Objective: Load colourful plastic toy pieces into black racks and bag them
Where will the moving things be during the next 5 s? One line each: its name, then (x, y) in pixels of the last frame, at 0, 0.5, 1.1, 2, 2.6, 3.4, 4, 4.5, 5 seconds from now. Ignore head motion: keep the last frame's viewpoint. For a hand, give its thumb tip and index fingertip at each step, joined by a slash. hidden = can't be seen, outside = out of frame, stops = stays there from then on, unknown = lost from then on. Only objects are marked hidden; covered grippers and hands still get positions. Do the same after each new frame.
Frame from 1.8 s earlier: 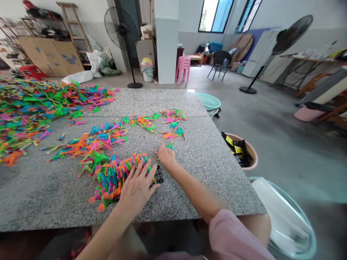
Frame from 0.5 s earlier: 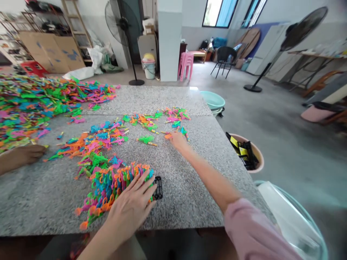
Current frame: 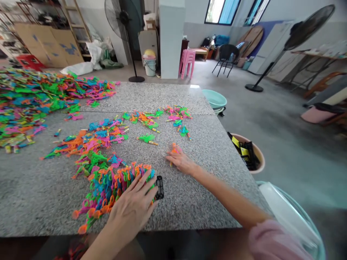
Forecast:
orange plastic toy: (174, 151) (177, 163) (155, 188) hidden hidden hidden hidden hidden hidden
green and blue plastic toy: (184, 131) (184, 131) (184, 131) (171, 155) (159, 174) (158, 174) hidden hidden hidden
green plastic toy: (147, 139) (147, 139) (147, 139) (147, 139) (147, 139) (147, 139) (161, 142) (171, 183) (161, 178)
left hand: (156, 198)/(158, 190) (157, 201)/(160, 182) (152, 196)/(155, 171) (158, 200)/(163, 191) (158, 196)/(163, 189) (157, 195)/(162, 188) (159, 197)/(162, 192) (159, 196)/(164, 175) (159, 196)/(164, 174)
right hand: (174, 161)/(164, 160) (171, 180)/(172, 181) (159, 192)/(156, 191) unknown

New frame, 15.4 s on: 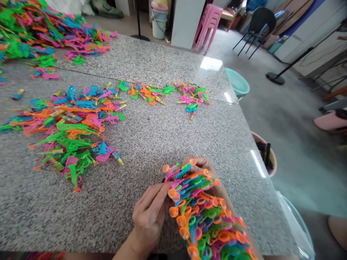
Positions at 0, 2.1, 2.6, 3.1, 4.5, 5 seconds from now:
black rack loaded with colourful toys: (205, 214) outside outside outside hidden outside
clear plastic bag: hidden (316, 248) hidden hidden hidden outside
right hand: (189, 168)/(188, 167) outside unknown

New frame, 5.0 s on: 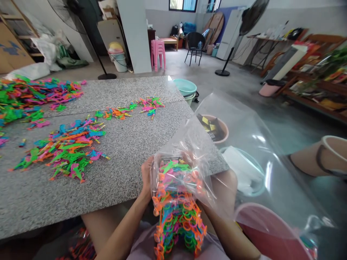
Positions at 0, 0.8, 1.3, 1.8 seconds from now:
black rack loaded with colourful toys: (177, 209) (181, 203) (182, 204) (178, 204)
clear plastic bag: (201, 162) (184, 169) (188, 180) (182, 189)
left hand: (163, 161)/(162, 164) (158, 189)/(163, 191) (160, 209)/(167, 205) (157, 214)/(161, 214)

